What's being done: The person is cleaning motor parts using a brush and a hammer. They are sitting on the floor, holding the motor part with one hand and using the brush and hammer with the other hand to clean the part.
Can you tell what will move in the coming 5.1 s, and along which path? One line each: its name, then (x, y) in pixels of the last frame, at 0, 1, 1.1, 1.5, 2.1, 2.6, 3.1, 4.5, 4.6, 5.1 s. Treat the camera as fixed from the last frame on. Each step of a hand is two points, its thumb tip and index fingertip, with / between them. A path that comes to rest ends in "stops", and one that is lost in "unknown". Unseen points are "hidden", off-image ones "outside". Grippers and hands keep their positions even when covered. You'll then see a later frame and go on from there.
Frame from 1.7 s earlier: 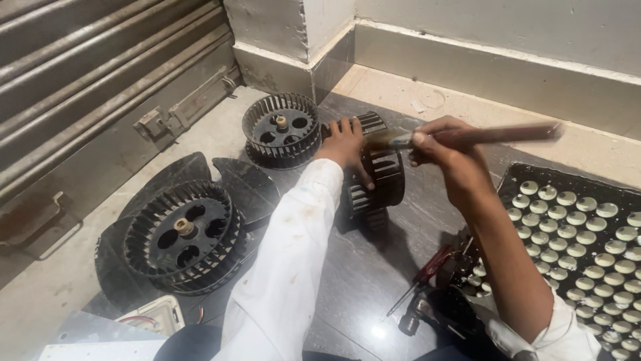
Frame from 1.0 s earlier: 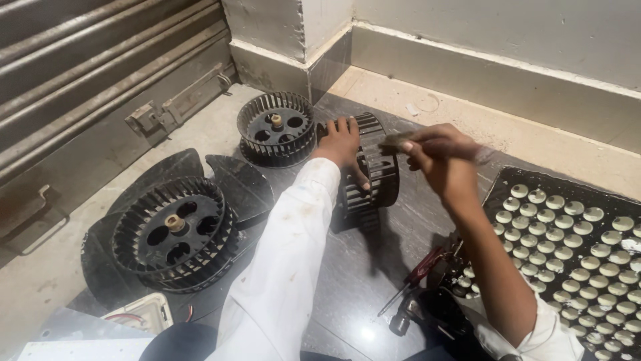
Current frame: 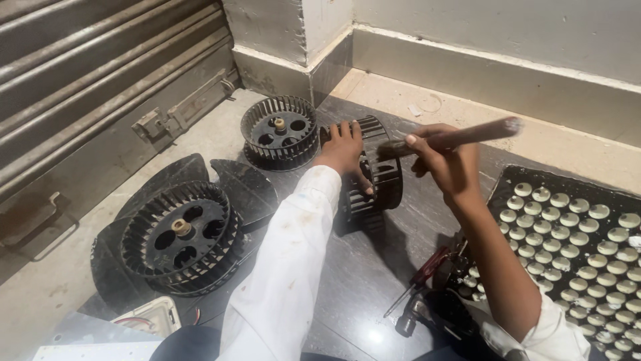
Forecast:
paintbrush with dark red handle: (443, 140) (444, 136) (443, 139) (434, 139) (455, 134) (448, 136) (436, 137) (432, 140) (438, 138) (417, 149)
left hand: (366, 195)/(352, 120) (373, 190)/(364, 121) (366, 193)/(363, 120) (356, 158)/(368, 119) (357, 173)/(359, 123) (358, 170)/(362, 122) (362, 170)/(365, 121) (360, 177)/(362, 124) stops
right hand: (412, 138)/(415, 137) (414, 135)/(423, 138) (417, 132)/(426, 134) (405, 137)/(413, 138) (423, 126)/(426, 134) (410, 129)/(419, 137) (408, 132)/(421, 145) (400, 141)/(411, 151) (405, 137)/(415, 150) (389, 145)/(402, 158)

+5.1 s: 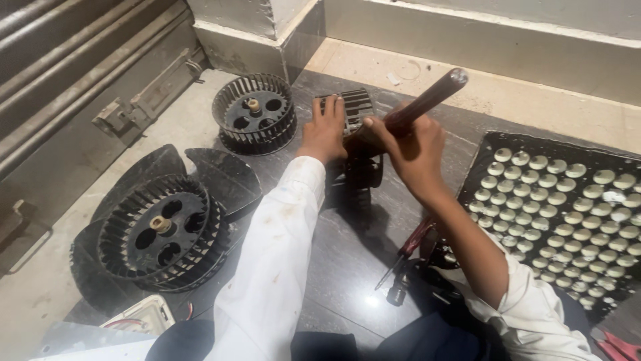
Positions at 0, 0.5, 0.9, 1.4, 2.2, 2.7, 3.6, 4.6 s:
paintbrush with dark red handle: (398, 120) (388, 133) (359, 139) (369, 129) (368, 124) (371, 104) (380, 106) (382, 106)
left hand: (341, 153)/(339, 99) (342, 154)/(342, 107) (345, 149)/(349, 106) (348, 136)/(348, 104) (342, 154)/(350, 106) (349, 144)/(351, 100) (350, 163)/(346, 111) (350, 160)/(351, 112)
right hand: (369, 119)/(383, 130) (363, 130)/(379, 141) (339, 146)/(358, 144) (343, 140)/(359, 133) (345, 129)/(360, 127) (347, 108)/(360, 112) (359, 106)/(369, 108) (359, 110)/(371, 113)

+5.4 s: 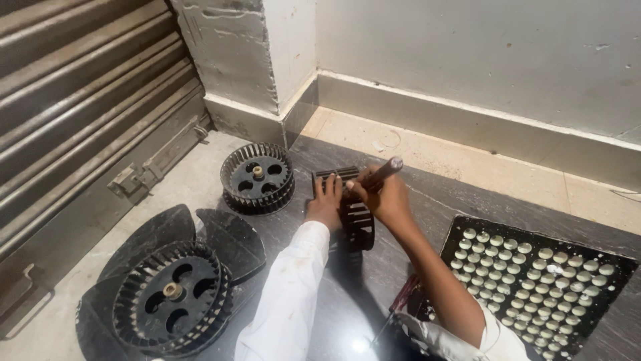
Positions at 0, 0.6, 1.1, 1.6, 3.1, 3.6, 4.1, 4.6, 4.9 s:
paintbrush with dark red handle: (370, 180) (372, 169) (384, 174) (379, 172) (378, 173) (388, 179) (386, 187) (388, 182) (392, 185)
left hand: (340, 219)/(338, 175) (339, 224)/(338, 177) (338, 223)/(336, 179) (339, 231)/(335, 177) (339, 234)/(334, 179) (333, 211)/(341, 174) (342, 227)/(341, 170) (347, 239)/(336, 173) (347, 235)/(337, 175)
right hand: (350, 184)/(361, 184) (356, 171)/(364, 175) (371, 175)/(378, 179) (364, 174)/(374, 178) (368, 169)/(378, 181) (375, 170)/(379, 184) (375, 176)/(381, 189) (374, 175)/(385, 186) (382, 173)/(386, 185)

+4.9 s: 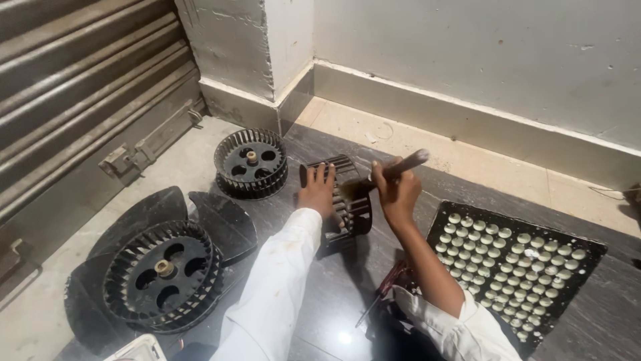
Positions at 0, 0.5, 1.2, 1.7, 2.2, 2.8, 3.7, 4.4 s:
black slatted blower wheel: (337, 198) (337, 197) (336, 195) (336, 188) (343, 187) (347, 184) (332, 181) (344, 187)
paintbrush with dark red handle: (384, 174) (378, 177) (375, 170) (380, 176) (382, 178) (394, 171) (351, 156) (381, 137)
left hand: (337, 224)/(329, 165) (338, 223)/(327, 162) (337, 216)/(324, 161) (340, 206)/(327, 153) (349, 205)/(335, 152) (352, 201)/(339, 146) (329, 175)/(315, 133) (345, 201)/(344, 150)
right hand: (373, 162)/(377, 174) (368, 170)/(377, 177) (362, 166)/(371, 176) (365, 174)/(372, 180) (370, 175)/(378, 179) (378, 171)/(386, 179) (334, 153)/(345, 155) (365, 139)/(373, 145)

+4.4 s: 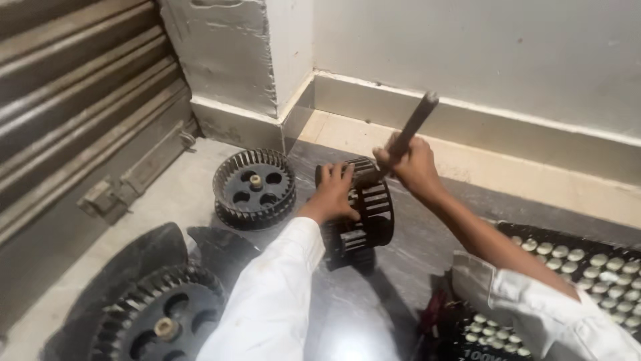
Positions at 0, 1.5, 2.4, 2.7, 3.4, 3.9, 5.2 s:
black slatted blower wheel: (356, 205) (354, 212) (355, 213) (357, 214) (357, 217) (357, 220) (362, 223)
paintbrush with dark red handle: (397, 148) (386, 140) (393, 136) (389, 132) (383, 140) (397, 133) (393, 143)
left hand: (357, 220)/(352, 164) (348, 233)/(350, 175) (360, 211)/(354, 171) (356, 224)/(339, 168) (358, 232)/(341, 173) (356, 237)/(345, 173) (359, 248)/(347, 201)
right hand: (380, 152)/(388, 158) (372, 138)/(379, 145) (375, 140)/(387, 149) (371, 127)/(382, 141) (371, 136)/(376, 143) (375, 137)/(379, 149) (375, 149)/(381, 154)

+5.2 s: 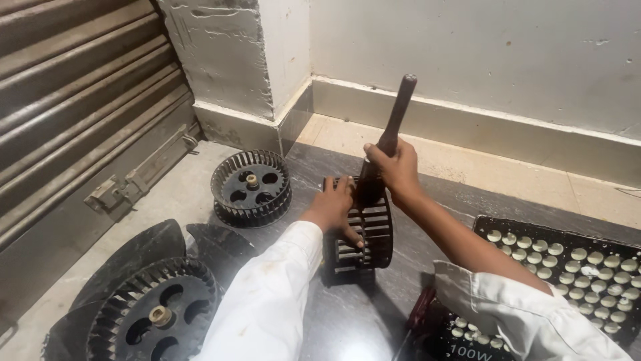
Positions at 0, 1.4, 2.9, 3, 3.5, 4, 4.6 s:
paintbrush with dark red handle: (387, 144) (393, 138) (391, 145) (396, 131) (405, 128) (412, 136) (397, 133)
left hand: (355, 247)/(344, 201) (360, 245)/(348, 177) (353, 246)/(348, 176) (355, 244)/(347, 175) (355, 244)/(346, 190) (358, 243)/(346, 173) (353, 244)/(345, 173)
right hand: (369, 149)/(375, 155) (374, 145)/(378, 152) (379, 153)/(380, 159) (383, 139)/(384, 146) (385, 133)/(385, 140) (391, 140)/(393, 150) (375, 138)/(377, 150)

